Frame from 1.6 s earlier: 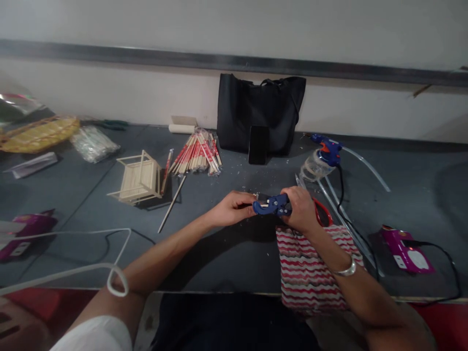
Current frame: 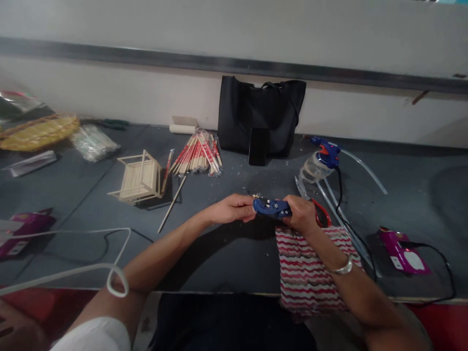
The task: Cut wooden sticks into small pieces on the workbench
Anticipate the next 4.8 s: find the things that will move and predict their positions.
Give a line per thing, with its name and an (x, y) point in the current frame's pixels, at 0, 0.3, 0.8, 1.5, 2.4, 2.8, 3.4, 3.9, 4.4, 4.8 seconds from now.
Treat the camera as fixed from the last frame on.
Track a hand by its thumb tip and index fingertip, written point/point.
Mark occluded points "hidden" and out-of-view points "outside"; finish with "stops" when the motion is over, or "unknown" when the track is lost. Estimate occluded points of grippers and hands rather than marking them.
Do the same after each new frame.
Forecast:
left hand: (264, 211)/(249, 219) (264, 211)/(250, 217) (264, 213)/(251, 219) (263, 213)/(250, 218) (263, 212)/(257, 218) (264, 215)/(255, 221) (262, 204)/(251, 212) (266, 201)/(255, 211) (267, 201)/(257, 211) (260, 201)/(261, 208)
right hand: (281, 207)/(281, 208) (282, 209)/(280, 199) (283, 211)/(279, 200) (281, 204)/(283, 205) (284, 208)/(282, 197) (284, 210)/(281, 198) (279, 211)/(280, 208) (274, 208)/(277, 208) (270, 210)/(277, 215) (272, 210)/(275, 214)

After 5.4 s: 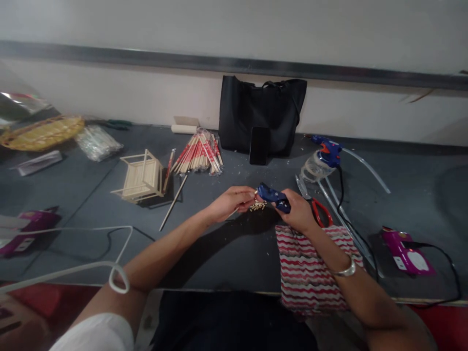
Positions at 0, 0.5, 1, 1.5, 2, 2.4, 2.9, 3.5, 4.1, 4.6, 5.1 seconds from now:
right hand: (274, 204)/(277, 201) (277, 208)/(276, 200) (279, 210)/(280, 206) (279, 211)/(278, 207) (278, 210)/(278, 210) (275, 208)/(277, 210) (275, 206)/(277, 201) (278, 209)/(276, 202) (280, 211)/(276, 205) (278, 209)/(278, 210) (278, 207)/(278, 205)

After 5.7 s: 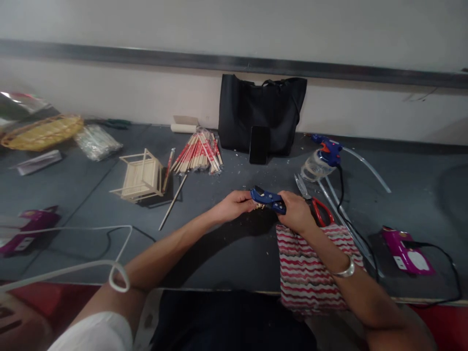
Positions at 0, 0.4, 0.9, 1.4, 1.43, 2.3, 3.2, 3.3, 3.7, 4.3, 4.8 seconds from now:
left hand: (264, 203)/(252, 210) (263, 203)/(253, 210) (261, 201)/(252, 209) (260, 200)/(256, 207) (260, 200)/(256, 207) (264, 203)/(261, 205) (258, 199)/(260, 205) (258, 199)/(259, 204) (257, 197)/(255, 201) (262, 203)/(261, 204) (263, 201)/(262, 203)

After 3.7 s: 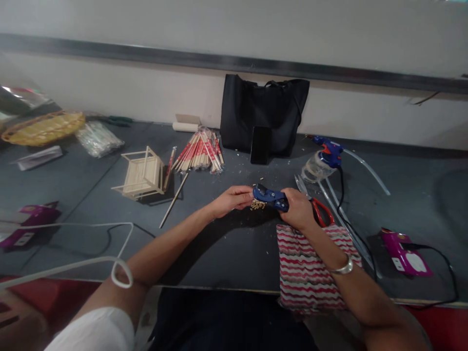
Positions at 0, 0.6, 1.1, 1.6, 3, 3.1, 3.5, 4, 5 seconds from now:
right hand: (280, 206)/(278, 198) (279, 209)/(276, 201) (280, 209)/(280, 207) (279, 208)/(278, 208) (280, 207)/(277, 197) (281, 208)/(277, 198) (281, 207)/(277, 199) (280, 210)/(279, 206) (281, 206)/(279, 198)

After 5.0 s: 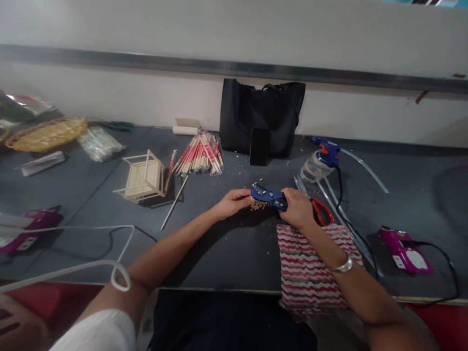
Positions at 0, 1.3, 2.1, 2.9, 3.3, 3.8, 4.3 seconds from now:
left hand: (260, 201)/(260, 201) (260, 199)/(250, 208) (257, 198)/(254, 205) (259, 205)/(259, 204) (259, 204)/(260, 203) (259, 201)/(258, 204) (258, 198)/(253, 204)

